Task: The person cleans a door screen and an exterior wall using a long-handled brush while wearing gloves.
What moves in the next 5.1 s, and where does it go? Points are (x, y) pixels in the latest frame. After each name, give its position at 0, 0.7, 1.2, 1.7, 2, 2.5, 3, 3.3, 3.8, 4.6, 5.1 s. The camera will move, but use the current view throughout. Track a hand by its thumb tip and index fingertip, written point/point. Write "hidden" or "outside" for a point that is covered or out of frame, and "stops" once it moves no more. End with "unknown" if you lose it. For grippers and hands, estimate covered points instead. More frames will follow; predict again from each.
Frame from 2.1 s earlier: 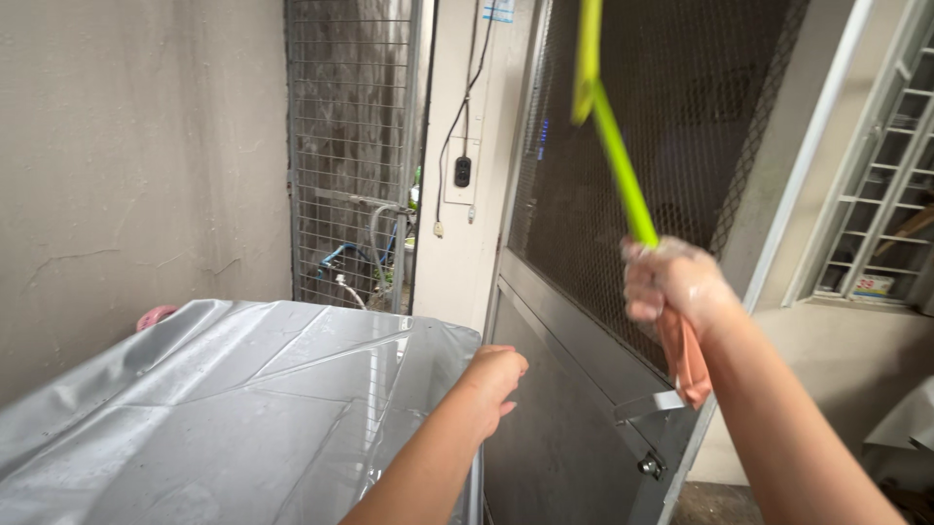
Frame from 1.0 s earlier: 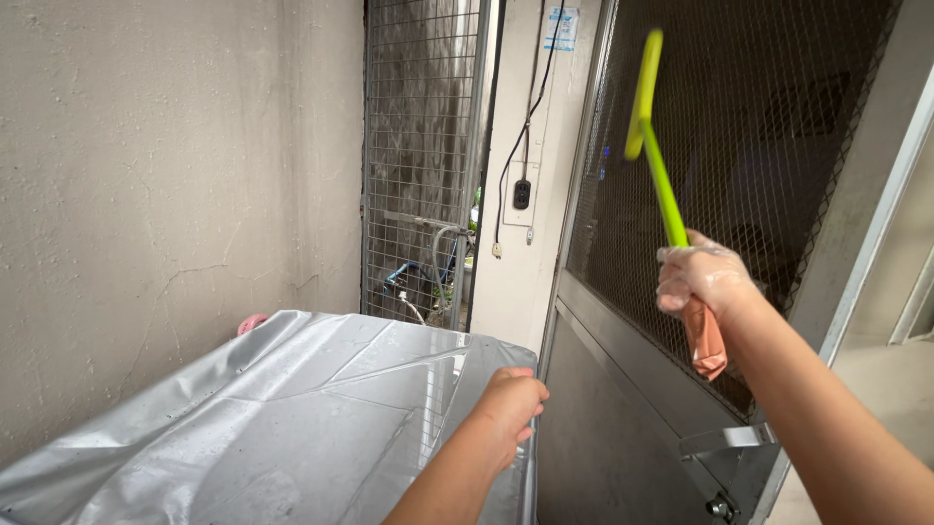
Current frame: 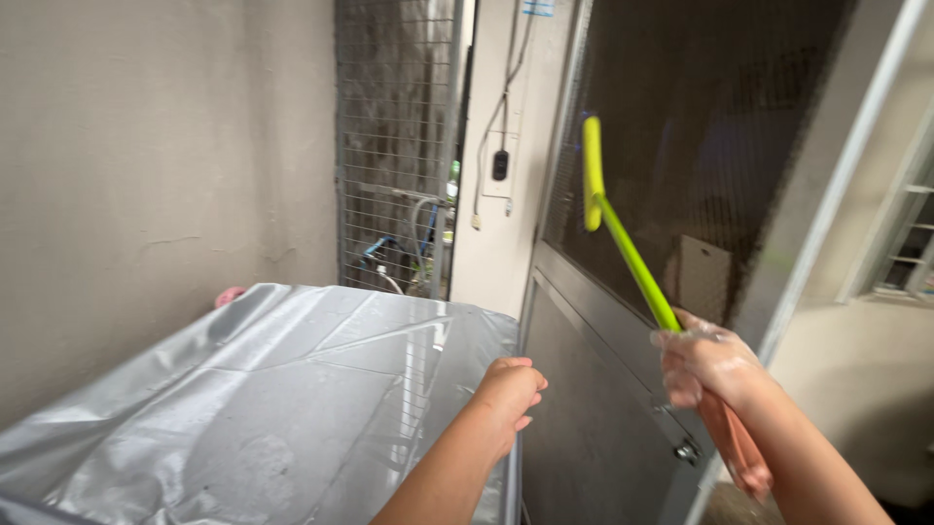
lime green long-handled brush: (636, 265) (678, 419) (647, 417) (586, 269) (581, 252) (578, 264) (611, 301) (675, 395) outside outside (734, 517)
left hand: (545, 384)/(531, 361) (662, 480)/(674, 461) (633, 486)/(637, 453) (571, 414)/(565, 388) (548, 385)/(537, 365) (536, 384)/(522, 365) (567, 419)/(557, 394) outside/(624, 486) outside outside outside
right hand: (661, 342)/(669, 317) outside outside (623, 348)/(643, 311) (602, 296)/(606, 273) (611, 297)/(605, 293) (673, 342)/(655, 318) (751, 489)/(751, 492) outside outside outside

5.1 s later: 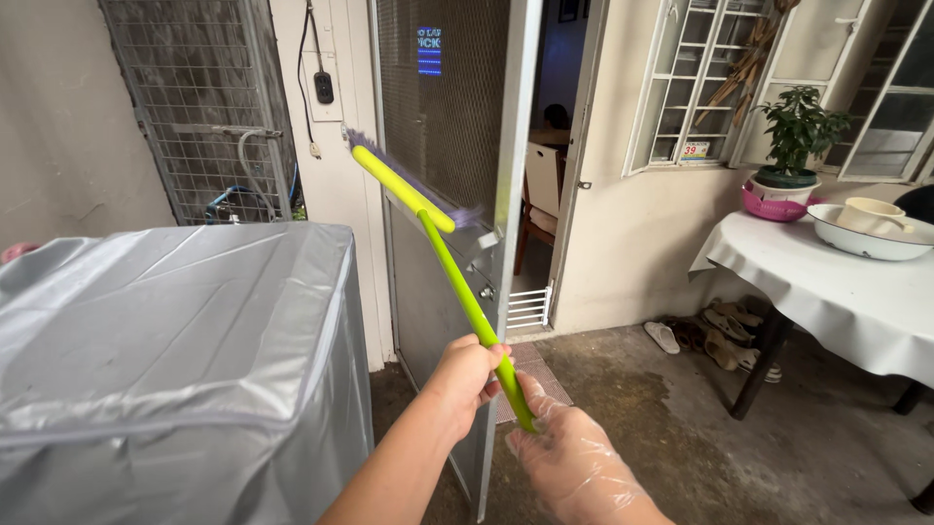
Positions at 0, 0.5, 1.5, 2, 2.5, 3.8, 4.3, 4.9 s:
lime green long-handled brush: (466, 295) (468, 258) (436, 211) (414, 195) (393, 165) (469, 275) (514, 337) (495, 326)
left hand: (500, 349)/(506, 350) (497, 326)/(506, 326) (469, 257)/(469, 259) (439, 235)/(442, 238) (417, 199)/(420, 200) (506, 331)/(508, 334) (553, 398)/(554, 402) (534, 390)/(531, 389)
right hand: (508, 440)/(526, 379) (497, 423)/(516, 357) (472, 309)/(479, 271) (443, 258)/(441, 226) (421, 220)/(422, 195) (511, 411)/(522, 351) (584, 522)/(583, 434) (549, 510)/(561, 439)

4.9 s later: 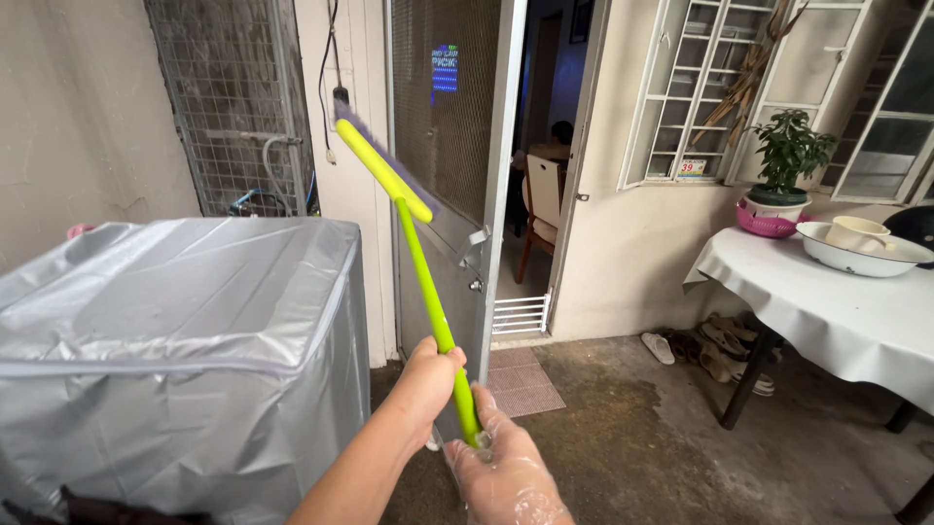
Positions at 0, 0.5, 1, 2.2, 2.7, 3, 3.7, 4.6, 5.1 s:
lime green long-handled brush: (429, 292) (424, 261) (416, 59) (380, 4) (359, 116) (380, 169) outside (418, 85) outside
left hand: (460, 351)/(462, 353) (444, 308)/(453, 314) (386, 250)/(393, 242) (301, 235)/(318, 223) (299, 196)/(314, 187) (324, 185)/(335, 177) (352, 150)/(357, 142) (352, 167)/(356, 160) (340, 159)/(344, 152)
right hand: (452, 449)/(479, 395) (434, 383)/(447, 371) (448, 157)/(451, 158) (418, 95)/(405, 96) (388, 163)/(384, 167) (396, 199)/(395, 203) (429, 32)/(422, 52) (439, 106)/(440, 99) (437, 27)/(427, 41)

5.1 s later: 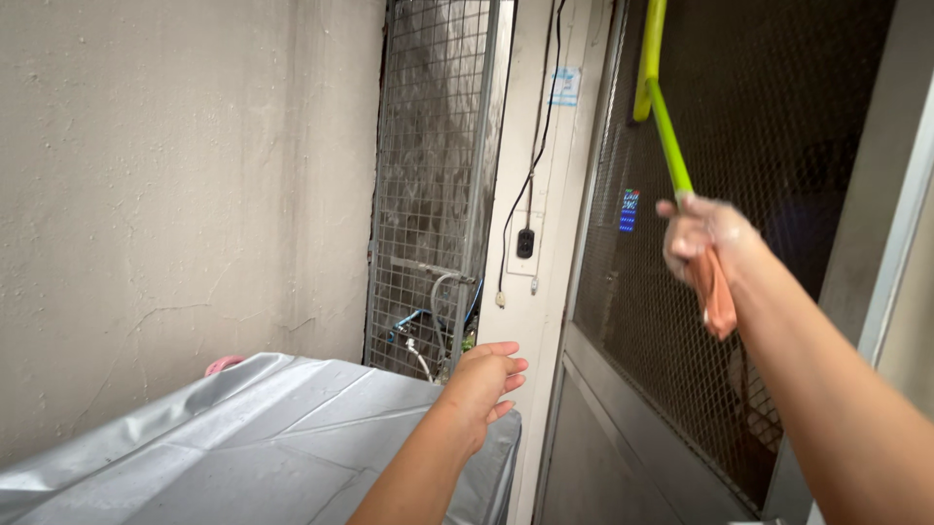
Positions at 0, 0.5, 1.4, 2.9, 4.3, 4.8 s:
lime green long-handled brush: (670, 146) (607, 353) (641, 304) outside outside outside
left hand: (512, 365)/(515, 349) (507, 381)/(512, 364) (504, 426)/(510, 406) outside unknown
right hand: (686, 193)/(666, 210) (626, 360)/(622, 367) (676, 349)/(667, 356) unknown

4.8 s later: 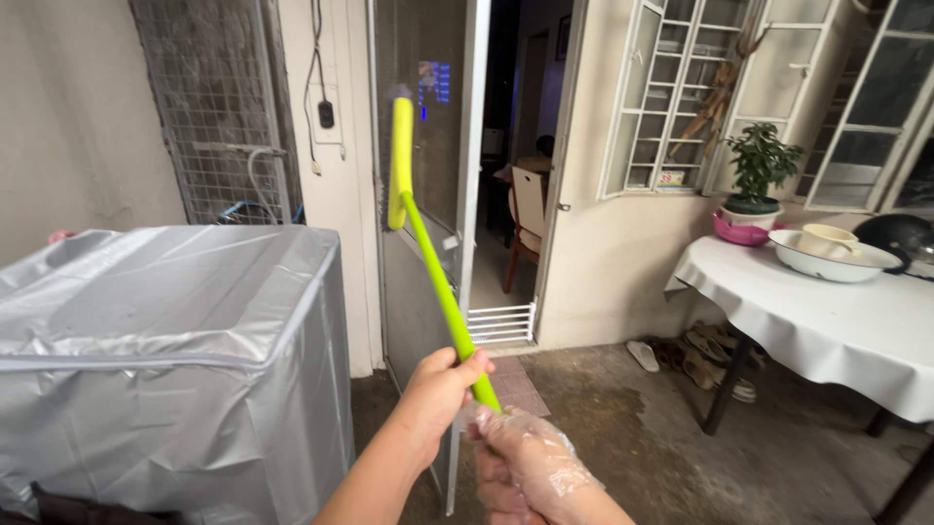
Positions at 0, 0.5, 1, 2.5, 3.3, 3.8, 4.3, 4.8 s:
lime green long-handled brush: (442, 289) (499, 256) (485, 103) (420, 98) (424, 102) (457, 60) (416, 206) (429, 185)
left hand: (481, 353)/(487, 361) (441, 358)/(419, 352) (408, 344)/(405, 331) (308, 318)/(322, 307) (321, 310)/(336, 298) (360, 268)/(367, 261) stops
right hand: (480, 410)/(474, 437) (516, 352)/(524, 370) (494, 187)/(498, 209) (435, 181)/(455, 158) (458, 167)/(456, 149) (455, 141)/(474, 111) (427, 244)/(428, 238) (444, 225)/(451, 210)

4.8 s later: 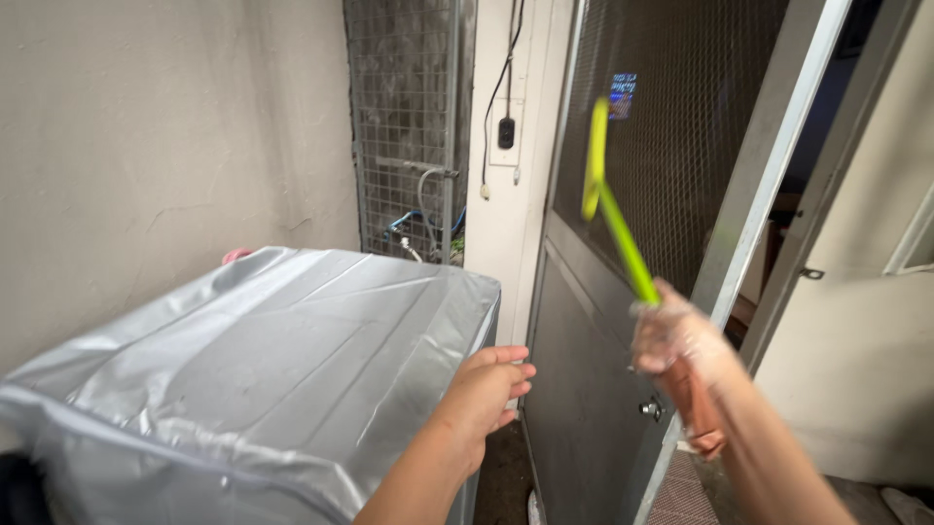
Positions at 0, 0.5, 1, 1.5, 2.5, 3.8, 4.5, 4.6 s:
lime green long-handled brush: (625, 245) (681, 66) (567, 265) (614, 80) (571, 212) (585, 237) (555, 360) (565, 369)
left hand: (516, 375)/(524, 356) (509, 345)/(521, 327) (473, 339)/(490, 324) (494, 308)/(506, 298) (509, 281)/(513, 271) (492, 298)/(498, 287) (524, 403)/(533, 389) (549, 411)/(550, 400)
right hand: (641, 311)/(651, 283) (681, 174)/(691, 178) (585, 315)/(582, 319) (627, 146)/(633, 155) (589, 233)/(585, 238) (598, 276)/(590, 272) (561, 440)/(581, 444) (566, 455)/(582, 454)

